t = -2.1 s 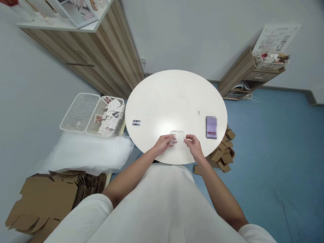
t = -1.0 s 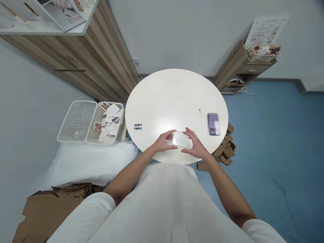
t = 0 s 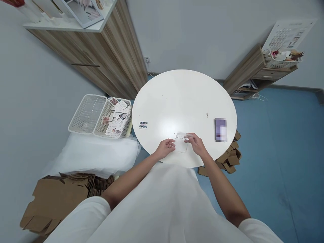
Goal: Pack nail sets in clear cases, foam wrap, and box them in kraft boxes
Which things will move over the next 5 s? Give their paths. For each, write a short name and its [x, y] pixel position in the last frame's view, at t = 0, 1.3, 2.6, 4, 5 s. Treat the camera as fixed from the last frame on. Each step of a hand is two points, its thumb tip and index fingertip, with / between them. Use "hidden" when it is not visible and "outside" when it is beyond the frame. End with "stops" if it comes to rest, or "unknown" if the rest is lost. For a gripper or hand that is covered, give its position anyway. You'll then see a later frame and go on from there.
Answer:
clear plastic hinged case: [181, 143] [182, 137] stops
card of dark press-on nails: [143, 124] [143, 124] [144, 125] [182, 141] [183, 139]
left hand: [176, 149]/[175, 143] [178, 145]/[177, 138] [141, 130]/[142, 122] [178, 147]/[180, 137] [178, 146]/[179, 134]
right hand: [189, 138]/[186, 136] [186, 146]/[185, 139] [147, 131]/[149, 122] [185, 148]/[185, 137] [185, 146]/[186, 134]

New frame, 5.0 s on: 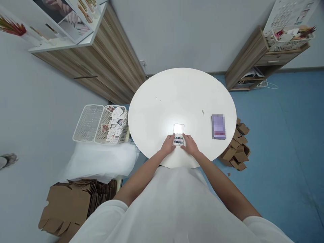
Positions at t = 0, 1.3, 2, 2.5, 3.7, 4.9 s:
clear plastic hinged case: [179, 137] [183, 143] [179, 144] [182, 144] [141, 131] [139, 124]
card of dark press-on nails: [179, 140] [183, 146] [179, 145] [182, 144] [141, 131] [139, 125]
left hand: [175, 147]/[175, 135] [177, 148]/[176, 143] [173, 146]/[173, 143] [179, 149]/[179, 153] [139, 136]/[138, 132] [137, 129]/[135, 125]
right hand: [182, 147]/[182, 135] [189, 139]/[187, 137] [187, 145]/[185, 140] [187, 147]/[188, 139] unknown

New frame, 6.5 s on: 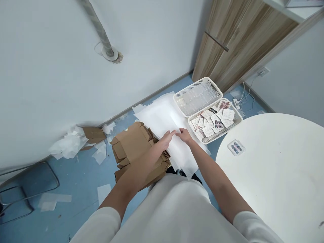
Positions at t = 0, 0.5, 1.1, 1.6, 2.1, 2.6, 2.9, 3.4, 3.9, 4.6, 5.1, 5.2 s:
clear plastic hinged case: [236, 147] [236, 147] [236, 147] [236, 147] [236, 147] [236, 147] [233, 146] [243, 169] [255, 203] stops
card of dark press-on nails: [236, 147] [236, 147] [236, 147] [236, 147] [236, 147] [236, 147] [233, 146] [244, 169] [258, 205] stops
white foam wrap sheet: [170, 128] [181, 134] [247, 182] [254, 191] [253, 193] [253, 193] [253, 193] [253, 193] [253, 193] [253, 193] [256, 193] [256, 193]
left hand: [176, 130]/[170, 131] [188, 134]/[174, 125] [243, 179]/[244, 160] [249, 193]/[250, 173] [242, 200]/[249, 192] [234, 173]/[236, 161] [227, 149]/[227, 137] [232, 168]/[237, 161] [244, 201]/[252, 198] [230, 212]/[239, 200] [240, 197]/[236, 196] [241, 198]/[235, 196]
right hand: [176, 134]/[177, 133] [208, 138]/[214, 133] [272, 217]/[278, 212] [265, 225]/[269, 217] [255, 217]/[260, 210] [254, 204]/[266, 199] [238, 170]/[247, 161] [241, 181]/[248, 174] [255, 218]/[257, 208] [241, 211]/[237, 208] [245, 220]/[250, 214] [252, 222]/[249, 216]

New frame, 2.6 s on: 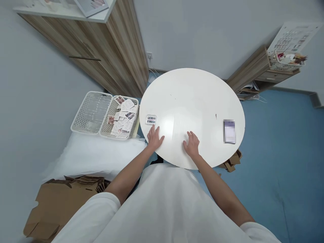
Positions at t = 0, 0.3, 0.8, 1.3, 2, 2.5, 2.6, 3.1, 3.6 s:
clear plastic hinged case: [151, 119] [151, 120] [166, 128] [188, 140] [187, 140] [187, 140] [187, 140] [187, 140] [185, 142]
card of dark press-on nails: [151, 119] [151, 120] [165, 128] [188, 140] [188, 141] [188, 141] [188, 141] [188, 141] hidden
left hand: [163, 136]/[159, 127] [149, 126]/[144, 118] [161, 134]/[161, 127] [181, 146]/[184, 139] [180, 162]/[180, 149] [176, 147]/[177, 148] [177, 147]/[176, 148] [175, 143]/[173, 147] [183, 153]/[185, 143]
right hand: [185, 142]/[187, 133] [160, 133]/[163, 122] [168, 137]/[169, 129] [193, 148]/[191, 141] [187, 153]/[185, 154] [190, 155]/[190, 149] [193, 152]/[192, 151] [190, 147]/[191, 142] [187, 150]/[187, 144]

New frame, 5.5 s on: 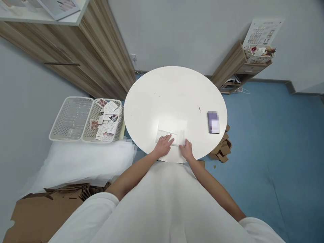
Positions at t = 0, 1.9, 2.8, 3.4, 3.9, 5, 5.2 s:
white foam wrap sheet: [172, 133] [163, 132] [167, 131] [167, 130] [167, 139] [167, 132] [167, 132]
right hand: [181, 145]/[185, 139] [169, 143]/[169, 135] [170, 139]/[169, 136] [171, 148]/[168, 135] [173, 154]/[168, 143] [174, 139]/[175, 133] [173, 139]/[174, 132]

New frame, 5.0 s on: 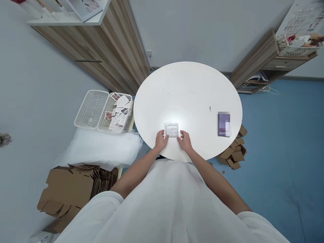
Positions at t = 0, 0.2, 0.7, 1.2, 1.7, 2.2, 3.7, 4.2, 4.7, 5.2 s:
clear plastic hinged case: [172, 130] [172, 131] [161, 127] [142, 113] [141, 114] [141, 115] [141, 115] [141, 115] [141, 115] hidden
white foam wrap sheet: [172, 130] [172, 130] [161, 126] [142, 113] [141, 114] [141, 115] [141, 115] [141, 115] [141, 115] hidden
flat kraft box blank: [66, 189] [66, 189] [66, 189] [66, 189] [66, 189] [66, 189] [66, 189] [65, 189] [80, 179] [104, 152]
left hand: [167, 136]/[165, 131] [170, 138]/[165, 132] [160, 135]/[157, 128] [141, 122]/[139, 115] [141, 123]/[138, 115] [139, 135]/[135, 129] [81, 202]/[89, 199] [72, 215]/[75, 209] [53, 223]/[44, 218] [83, 183]/[89, 173]
right hand: [178, 138]/[180, 131] [176, 137]/[178, 130] [163, 134]/[167, 125] [145, 124]/[147, 116] [144, 125]/[149, 114] [146, 131]/[150, 118] [72, 191]/[78, 181] [64, 190]/[73, 168] [75, 176]/[74, 166] [113, 157]/[113, 143]

